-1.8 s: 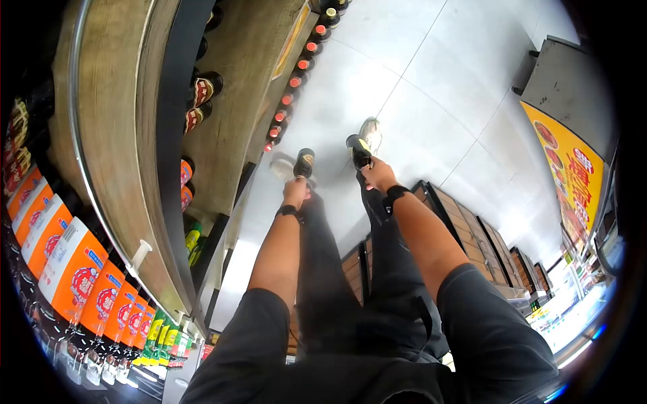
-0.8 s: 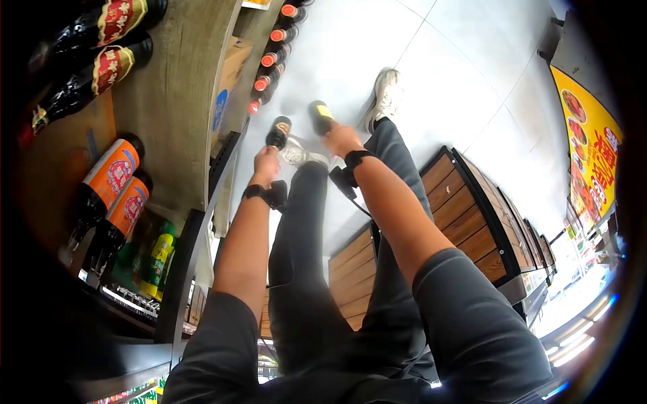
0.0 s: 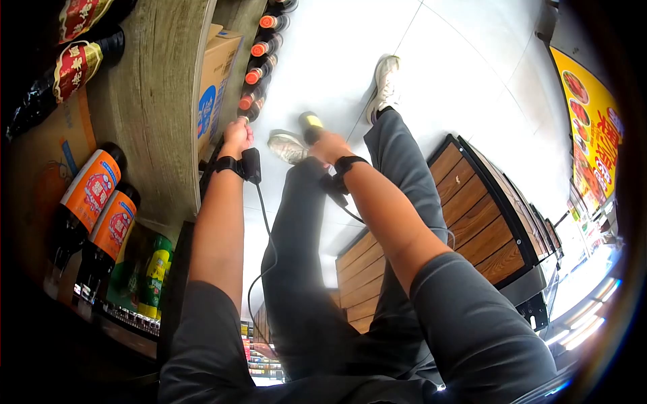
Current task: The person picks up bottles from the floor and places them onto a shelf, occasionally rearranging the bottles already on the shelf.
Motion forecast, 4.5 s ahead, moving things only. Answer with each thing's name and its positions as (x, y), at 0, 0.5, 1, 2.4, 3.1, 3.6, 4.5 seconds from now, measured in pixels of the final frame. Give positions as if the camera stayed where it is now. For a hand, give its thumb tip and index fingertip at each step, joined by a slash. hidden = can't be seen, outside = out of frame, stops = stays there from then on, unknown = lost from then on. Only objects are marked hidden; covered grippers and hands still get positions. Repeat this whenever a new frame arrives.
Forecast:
dark sauce bottle with red cap: (312, 128) (313, 119) (313, 119) (246, 137) stops
left hand: (245, 116)/(246, 121) (244, 114)/(247, 119) (261, 125)/(262, 127) (239, 132)/(244, 140) (247, 168)/(258, 166) (302, 311)/(325, 275) unknown
right hand: (317, 150)/(321, 141) (319, 139)/(322, 129) (314, 140)/(322, 129) (355, 132)/(355, 127) (390, 131)/(392, 134) (610, 186)/(595, 169) unknown

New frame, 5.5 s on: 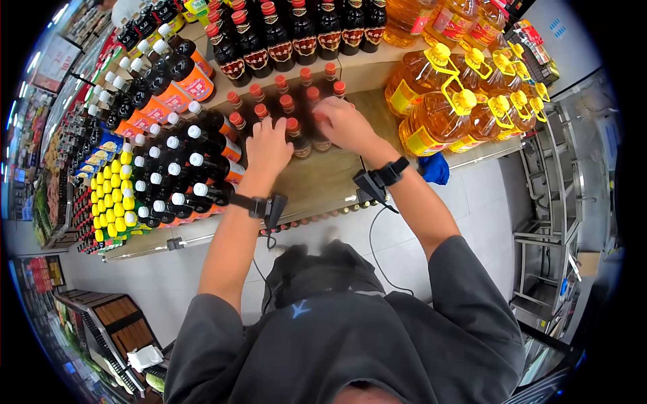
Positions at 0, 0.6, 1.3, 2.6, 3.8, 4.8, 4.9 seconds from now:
dark sauce bottle with red cap: (298, 140) (274, 162) (270, 182) (226, 296) (241, 305) (253, 262) (254, 258)
dark sauce bottle with red cap: (320, 135) (301, 147) (305, 158) (355, 282) (308, 260) (269, 245) (269, 242)
left hand: (289, 145)/(283, 120) (275, 162)/(268, 160) (267, 207)/(259, 193) (215, 307)/(211, 306) (227, 311)/(229, 313) (244, 266)/(246, 267) (246, 262)/(246, 263)
right hand: (326, 121)/(318, 112) (291, 132)/(290, 129) (301, 165)/(305, 158) (343, 306)/(347, 299) (289, 277)/(290, 270) (256, 253)/(257, 247) (256, 250)/(258, 244)

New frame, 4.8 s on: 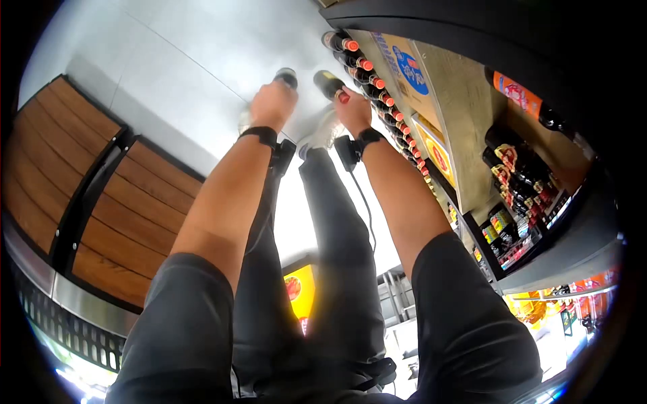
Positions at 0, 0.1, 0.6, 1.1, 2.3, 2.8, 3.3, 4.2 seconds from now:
dark sauce bottle with red cap: (285, 80) (289, 73) (305, 59) (319, 59) hidden (326, 29) stops
dark sauce bottle with red cap: (331, 86) (332, 79) (334, 68) (340, 69) (336, 68) (334, 77) (336, 98) (337, 98)
left hand: (289, 90)/(282, 90) (294, 83)/(288, 80) (310, 70)/(303, 69) (324, 68)/(318, 66) (332, 26)/(319, 22) (333, 25)/(323, 20) (332, 37)/(331, 15) (300, 53)/(302, 28)
right hand: (336, 98)/(343, 87) (334, 89)/(344, 80) (336, 76)/(345, 72) (338, 73)/(347, 70) (334, 74)/(343, 74) (327, 98)/(334, 86) (325, 110)/(331, 106) (334, 106)/(333, 105)

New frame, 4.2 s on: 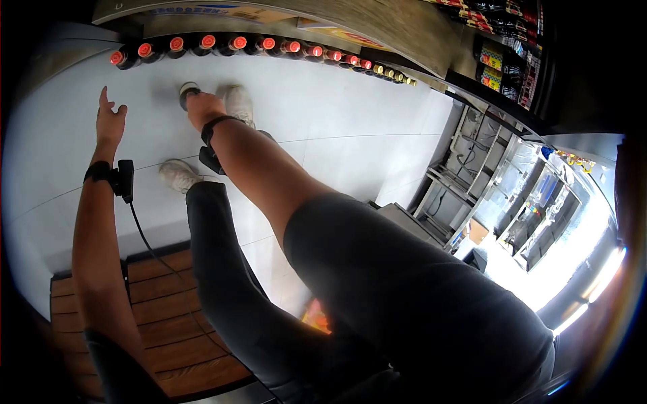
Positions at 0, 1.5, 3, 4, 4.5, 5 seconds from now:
dark sauce bottle with red cap: (123, 58) (123, 58) (131, 81) (148, 75) stops
dark sauce bottle with red cap: (190, 96) (186, 96) (170, 77) stops
left hand: (122, 105)/(105, 89) (137, 132)/(140, 128) (127, 87)/(120, 89) (151, 80)/(144, 80) (147, 86)/(140, 76) (128, 151)/(130, 145)
right hand: (193, 106)/(194, 104) (188, 108)/(192, 102) (170, 86)/(175, 75) (167, 88)/(179, 64) (164, 85)/(175, 65) (189, 104)/(187, 98)

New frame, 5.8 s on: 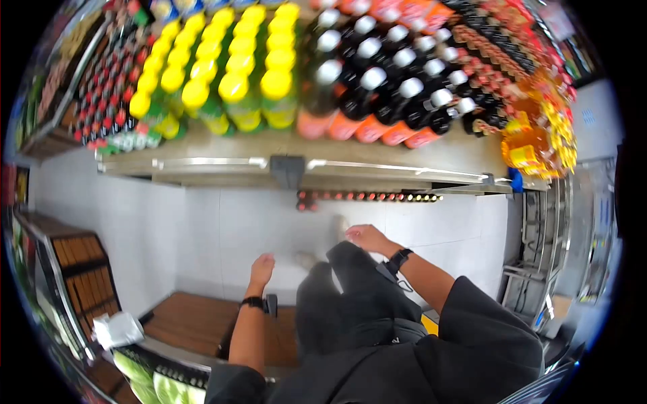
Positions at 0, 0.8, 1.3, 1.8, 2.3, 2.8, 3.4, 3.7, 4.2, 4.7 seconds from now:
dark sauce bottle with red cap: hidden (490, 118) (490, 118) (494, 123) (486, 125) (478, 163) (364, 272) (341, 279) (329, 254) (323, 227)
dark sauce bottle with red cap: hidden (501, 123) (501, 123) (503, 128) (504, 137) (523, 168) (440, 235) (419, 240) (374, 234) (338, 221)
left hand: (271, 260)/(272, 256) (328, 219)/(327, 215) (487, 166)/(484, 163) (513, 121)/(512, 111) (506, 125)/(499, 119) (508, 158)/(500, 153) (374, 274)/(365, 278) (344, 280)/(335, 282) (331, 261)/(333, 265) (327, 229)/(325, 234)

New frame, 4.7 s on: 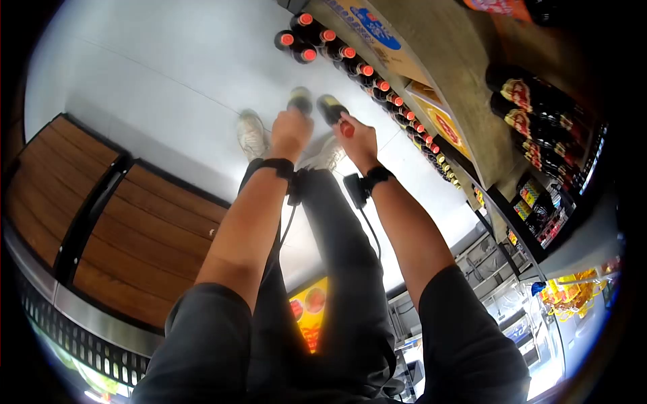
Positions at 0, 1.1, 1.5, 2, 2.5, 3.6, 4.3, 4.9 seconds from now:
dark sauce bottle with red cap: (299, 103) (323, 70) (327, 66) (330, 70) (329, 70) (329, 70) (329, 70) hidden
dark sauce bottle with red cap: (335, 113) (342, 84) (347, 83) (347, 83) (345, 83) (345, 83) (345, 83) hidden
left hand: (306, 115)/(295, 120) (332, 77)/(324, 79) (338, 72)/(330, 73) (332, 80)/(325, 65) (304, 115)/(301, 108) unknown
right hand: (336, 126)/(343, 115) (340, 89)/(346, 79) (340, 84)/(348, 76) (338, 85)/(350, 78) (337, 125)/(332, 121) (490, 368)/(489, 360) unknown

